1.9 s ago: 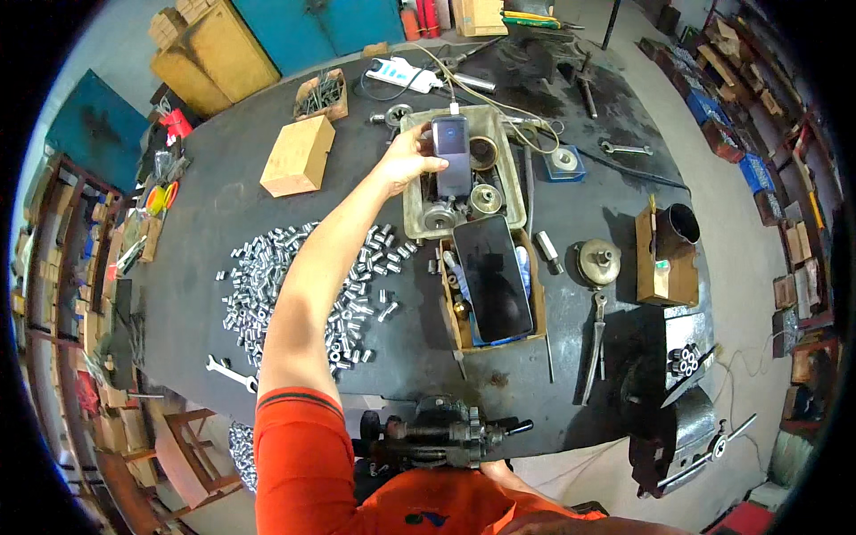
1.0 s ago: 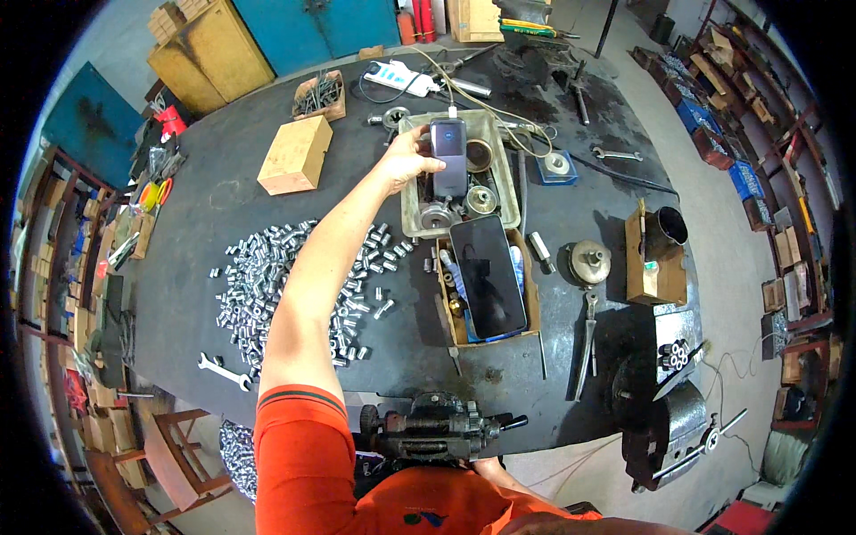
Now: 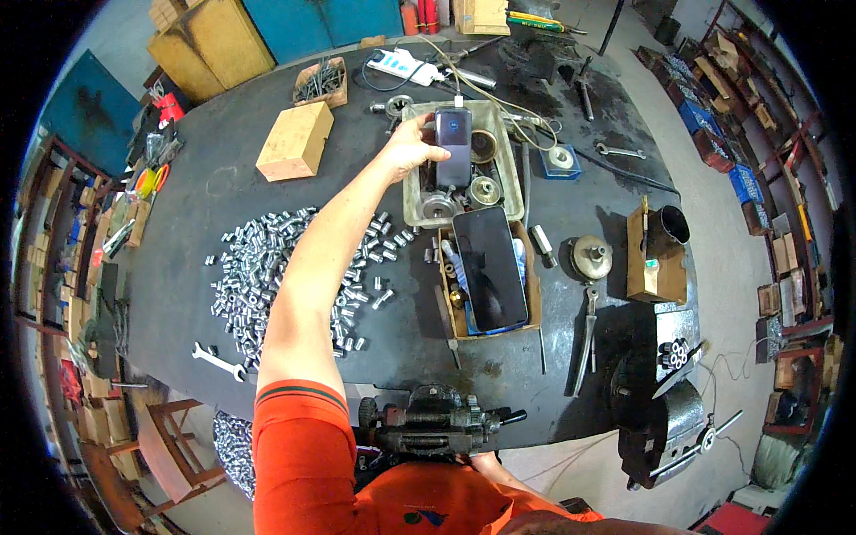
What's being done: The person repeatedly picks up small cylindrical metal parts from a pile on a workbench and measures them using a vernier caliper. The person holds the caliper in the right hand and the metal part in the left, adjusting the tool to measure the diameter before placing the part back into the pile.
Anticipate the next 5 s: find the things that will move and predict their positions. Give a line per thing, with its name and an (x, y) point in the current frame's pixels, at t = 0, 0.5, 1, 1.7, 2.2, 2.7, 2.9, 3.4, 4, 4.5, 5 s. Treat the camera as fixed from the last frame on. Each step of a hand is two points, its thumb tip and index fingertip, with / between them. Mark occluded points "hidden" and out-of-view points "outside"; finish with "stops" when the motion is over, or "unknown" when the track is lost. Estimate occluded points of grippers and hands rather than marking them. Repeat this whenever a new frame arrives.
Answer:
thin metal hand file: hidden hidden hidden (472, 445) (442, 469) (403, 476) (403, 477) (397, 487) (372, 498) (369, 503) (370, 505)
small cylindrical metal part: hidden hidden hidden hidden hidden hidden hidden hidden (296, 451) (323, 477) (339, 488)
left hand: (446, 155)/(441, 117) (449, 155)/(445, 117) (448, 156)/(443, 119) (341, 140)/(347, 107) (212, 428)/(204, 409) (251, 449)/(245, 435) (257, 448)/(253, 435) (275, 429)/(266, 423) (281, 455)/(290, 443) (313, 472)/(322, 469) (336, 488)/(337, 481)
right hand: (457, 441)/(456, 439) (458, 438)/(457, 442) (453, 442)/(455, 445) (454, 452)/(464, 457) (428, 476)/(441, 479) (400, 481)/(408, 481) (400, 483)/(409, 489) (397, 492)/(403, 497) (364, 505)/(378, 502) (360, 511)/(374, 505) (364, 513)/(375, 509)

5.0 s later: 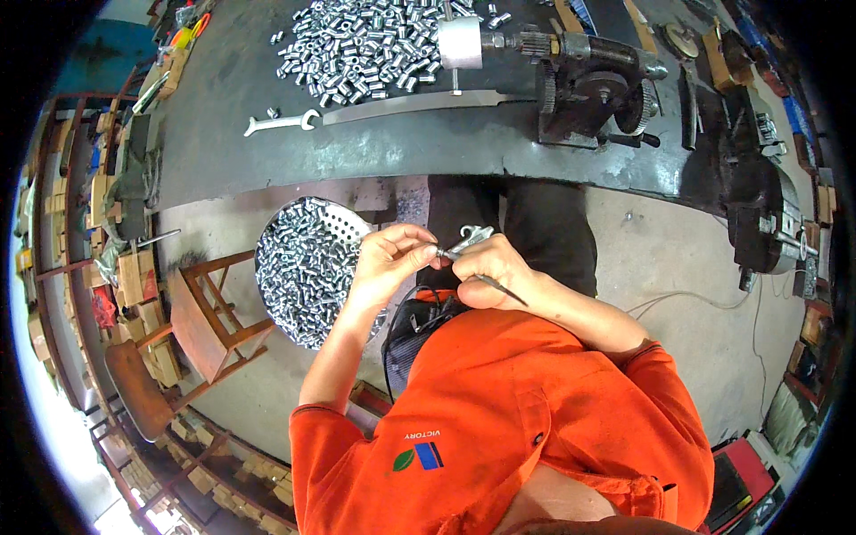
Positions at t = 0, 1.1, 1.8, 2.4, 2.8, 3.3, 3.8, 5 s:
thin metal hand file: (477, 276) (501, 277) (529, 247) (510, 272) (510, 274) (493, 284) (487, 287) (494, 281)
small cylindrical metal part: (436, 251) (403, 226) (361, 32) hidden hidden hidden hidden hidden
small cylindrical metal part: hidden hidden hidden hidden hidden (408, 256) (439, 263) (436, 238)
left hand: (433, 250)/(433, 240) (403, 235)/(406, 220) (375, 48)/(364, 28) (355, 252)/(353, 244) (354, 246)/(353, 242) (390, 262)/(408, 247) (432, 265)/(442, 255) (433, 246)/(434, 229)
right hand: (468, 291)/(484, 281) (488, 295)/(518, 285) (520, 269)/(537, 267) (497, 284)/(522, 285) (496, 287)/(519, 288) (478, 295)/(501, 287) (477, 300)/(495, 293) (472, 293)/(497, 283)

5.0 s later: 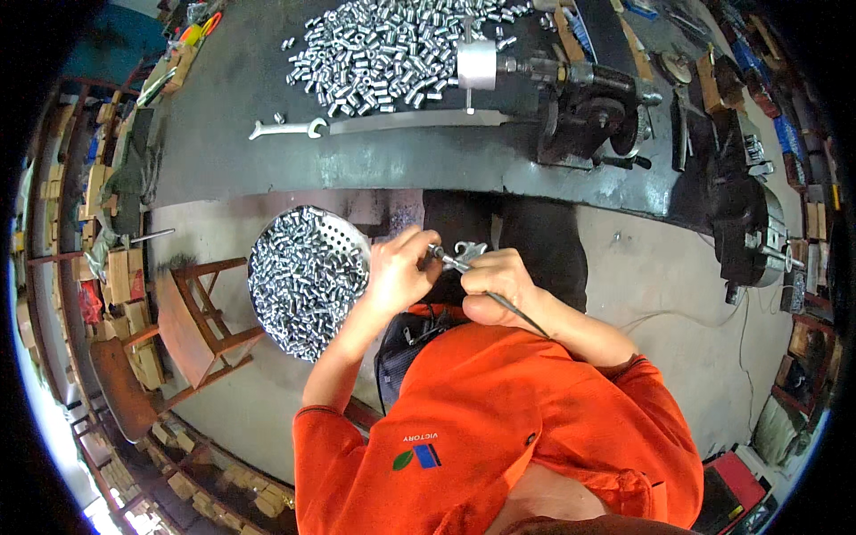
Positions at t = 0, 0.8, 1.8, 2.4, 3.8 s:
thin metal hand file: (491, 292) (512, 292) (488, 305) (487, 296) (504, 280)
small cylindrical metal part: hidden hidden (415, 269) (444, 268) (439, 227)
left hand: (431, 258)/(433, 241) (322, 212)/(321, 199) (399, 258)/(417, 261) (446, 280)/(450, 261) (435, 233)/(438, 217)
right hand: (470, 303)/(494, 294) (501, 303)/(527, 302) (472, 314)/(490, 308) (474, 310)/(494, 303) (480, 292)/(506, 283)

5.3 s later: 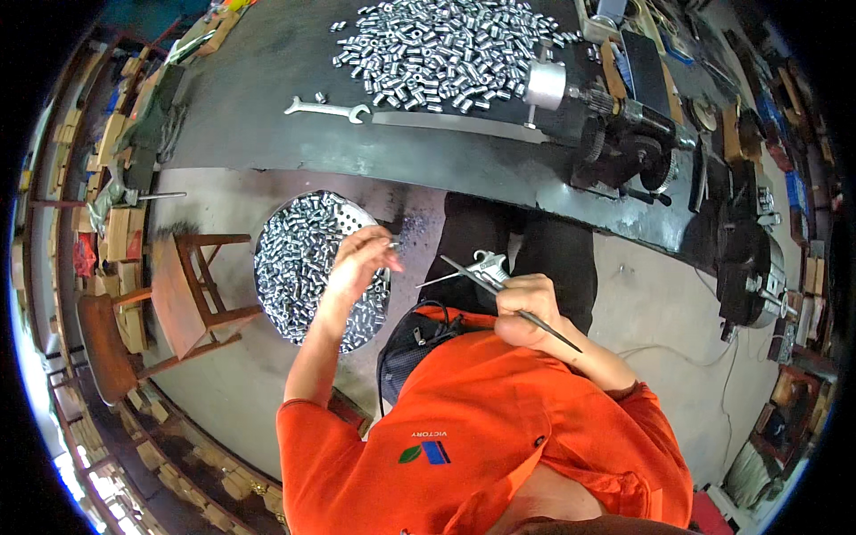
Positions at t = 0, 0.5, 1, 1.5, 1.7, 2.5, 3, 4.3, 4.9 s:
thin metal hand file: (512, 305) (498, 306) (521, 301) (538, 304) (512, 290) (540, 303) (525, 301) (504, 308) (497, 305)
small cylindrical metal part: (393, 245) (462, 273) (455, 257) (444, 251) (470, 257) hidden hidden hidden hidden
small cylindrical metal part: hidden hidden hidden hidden hidden hidden hidden (439, 266) (460, 274)
left hand: (385, 238)/(391, 240) (454, 260)/(459, 266) (462, 269)/(462, 256) (442, 257)/(448, 245) (465, 263)/(474, 251) (352, 165)/(349, 153) (344, 238)/(340, 234) (426, 255)/(443, 260) (457, 279)/(465, 267)
right hand: (501, 317)/(522, 314) (486, 316)/(503, 312) (504, 312)/(528, 308) (517, 320)/(543, 312) (492, 301)/(515, 294) (525, 314)/(547, 315) (512, 316)/(536, 314) (486, 318)/(507, 312) (484, 314)/(499, 311)

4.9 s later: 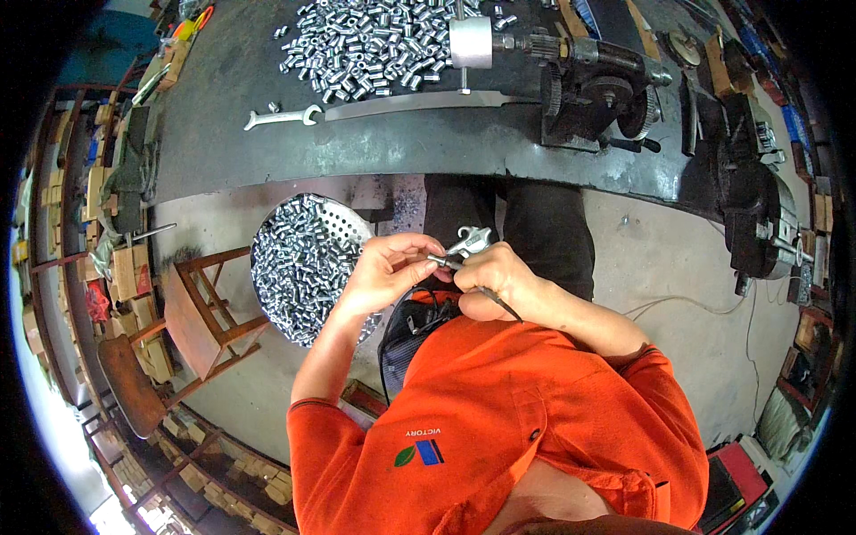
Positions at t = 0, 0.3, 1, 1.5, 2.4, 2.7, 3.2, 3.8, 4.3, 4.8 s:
thin metal hand file: (480, 286) (485, 281) (504, 272) (521, 260) (505, 279) (495, 279) (475, 283) (481, 278) (507, 284) (496, 271)
small cylindrical metal part: (436, 259) (438, 252) (418, 235) (397, 59) hidden hidden hidden hidden hidden hidden
small cylindrical metal part: hidden hidden hidden hidden hidden (346, 233) (427, 256) (436, 251) (408, 231) (434, 233)
left hand: (433, 265)/(440, 252) (441, 261)/(444, 244) (421, 243)/(422, 227) (402, 77)/(396, 57) (337, 239)/(329, 242) (340, 228)/(350, 228) (415, 247)/(428, 249) (437, 259)/(440, 241) (407, 238)/(410, 225) (429, 241)/(433, 225)
right hand: (467, 297)/(482, 292) (472, 296)/(493, 286) (484, 290)/(510, 280) (505, 280)/(532, 277) (498, 291)/(518, 289) (483, 296)/(505, 288) (462, 297)/(478, 288) (471, 296)/(490, 286) (491, 301)/(521, 292) (472, 288)/(499, 273)

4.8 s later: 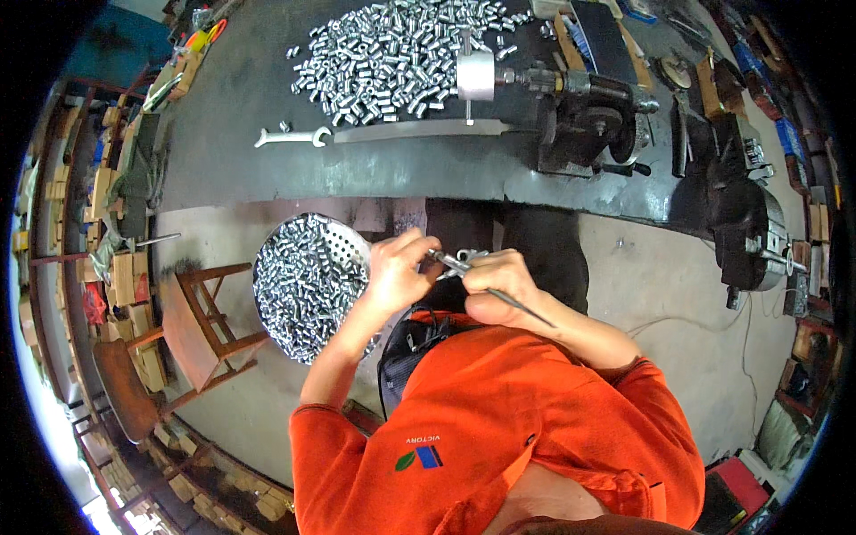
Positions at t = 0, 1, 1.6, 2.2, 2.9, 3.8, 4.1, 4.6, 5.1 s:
thin metal hand file: (494, 290) (502, 298) (500, 299) (472, 300) (490, 295) (484, 303) (491, 287) (510, 297) (507, 267)
small cylindrical metal part: hidden hidden hidden (426, 278) (431, 269) (447, 272) (442, 267) (413, 244) (421, 207)
left hand: (430, 262)/(434, 247) (324, 248)/(320, 240) (333, 265)/(327, 260) (430, 289)/(432, 271) (436, 280)/(443, 265) (441, 269)/(451, 267) (442, 272)/(448, 261) (412, 252)/(415, 238) (421, 214)/(424, 199)
right hand: (471, 306)/(497, 292) (495, 313)/(516, 310) (490, 314)/(511, 309) (462, 316)/(480, 306) (471, 311)/(495, 300) (469, 309)/(482, 302) (474, 307)/(493, 296) (494, 316)/(521, 305) (497, 283)/(519, 282)

